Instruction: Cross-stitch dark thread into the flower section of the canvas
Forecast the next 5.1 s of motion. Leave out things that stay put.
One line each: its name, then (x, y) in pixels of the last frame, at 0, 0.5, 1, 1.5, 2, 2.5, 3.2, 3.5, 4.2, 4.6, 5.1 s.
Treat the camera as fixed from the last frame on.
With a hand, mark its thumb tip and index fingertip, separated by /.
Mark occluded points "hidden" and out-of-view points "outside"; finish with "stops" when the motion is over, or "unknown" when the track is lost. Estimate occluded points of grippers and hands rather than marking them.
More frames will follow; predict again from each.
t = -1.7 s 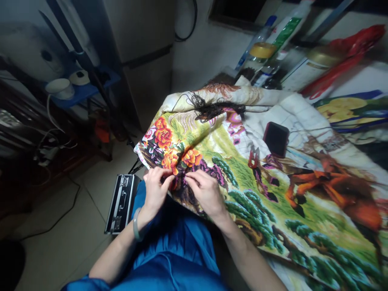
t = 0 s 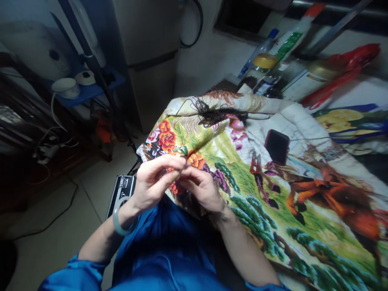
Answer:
needle with dark thread: (184, 168) (229, 166) (181, 184) (180, 182) (180, 182) (180, 182) (181, 181) (183, 183) (181, 179) (181, 178) (221, 160)
left hand: (177, 171)/(176, 162) (174, 179)/(173, 174) (178, 179)/(176, 174) (178, 179)/(176, 174) (179, 179)/(178, 169) (179, 179)/(178, 169) (179, 184)/(176, 169) (179, 184)/(176, 168) (178, 181)/(175, 167) (178, 180)/(175, 166) (177, 181)/(176, 170)
right hand: (181, 176)/(181, 182) (233, 162)/(232, 166) (184, 183)/(179, 186) (184, 182)/(179, 186) (182, 181)/(179, 185) (182, 179)/(179, 184) (184, 180)/(182, 185) (185, 185)/(180, 185) unknown

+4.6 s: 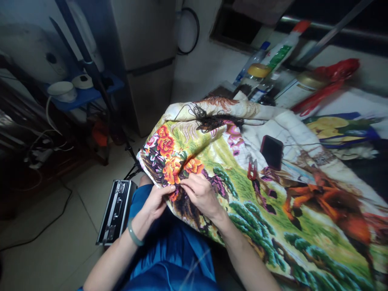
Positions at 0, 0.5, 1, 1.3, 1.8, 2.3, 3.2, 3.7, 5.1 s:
needle with dark thread: (180, 184) (221, 166) (180, 188) (180, 187) (180, 181) (178, 179) (179, 179) (180, 179) (183, 187)
left hand: (177, 186)/(174, 171) (176, 187)/(175, 175) (178, 188)/(175, 180) (178, 187)/(175, 179) (180, 187)/(176, 171) (181, 185)/(176, 170) (181, 184)/(175, 170) (181, 185)/(175, 171) (178, 184)/(175, 173)
right hand: (183, 182)/(179, 185) (223, 169)/(217, 161) (183, 187)/(178, 190) (184, 187)/(178, 191) (182, 179)/(180, 180) (177, 176)/(177, 177) (179, 175)/(179, 176) (180, 177)/(180, 177) (187, 187)/(179, 188)

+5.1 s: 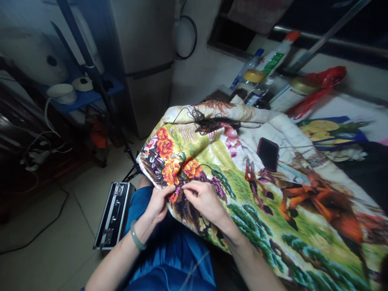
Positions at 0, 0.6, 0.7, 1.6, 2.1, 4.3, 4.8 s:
right hand: (186, 189)/(178, 190) (185, 181)/(180, 186) stops

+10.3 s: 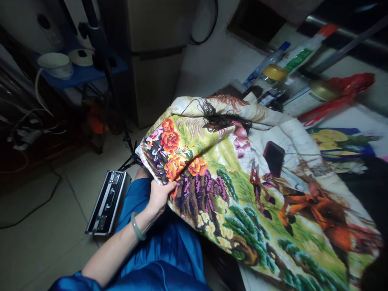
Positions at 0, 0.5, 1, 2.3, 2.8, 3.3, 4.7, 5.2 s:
needle with dark thread: hidden (189, 180) (183, 182) (179, 179) (257, 194) hidden (180, 189) (181, 188)

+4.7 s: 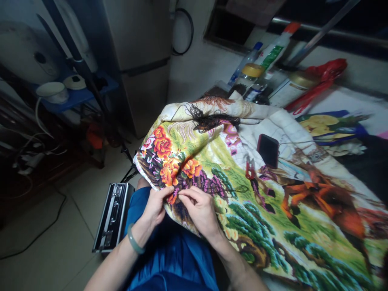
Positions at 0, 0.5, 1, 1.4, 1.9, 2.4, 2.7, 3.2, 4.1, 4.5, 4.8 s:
needle with dark thread: (178, 194) (179, 193) (179, 191) (179, 191) (175, 186) (180, 185) (185, 186) stops
left hand: (176, 186)/(171, 174) (176, 186)/(171, 173) (177, 187)/(173, 175) (178, 189)/(175, 178) (176, 191)/(172, 183) (178, 190)/(174, 174) (177, 191)/(173, 174) (174, 189)/(172, 177) (174, 190)/(173, 178) (173, 190)/(171, 180) (173, 190)/(169, 185)
right hand: (182, 192)/(177, 196) (182, 191)/(178, 196) (182, 190)/(177, 193) (181, 189)/(177, 192) (181, 187)/(174, 187) (185, 186)/(180, 184) (190, 186)/(185, 185) stops

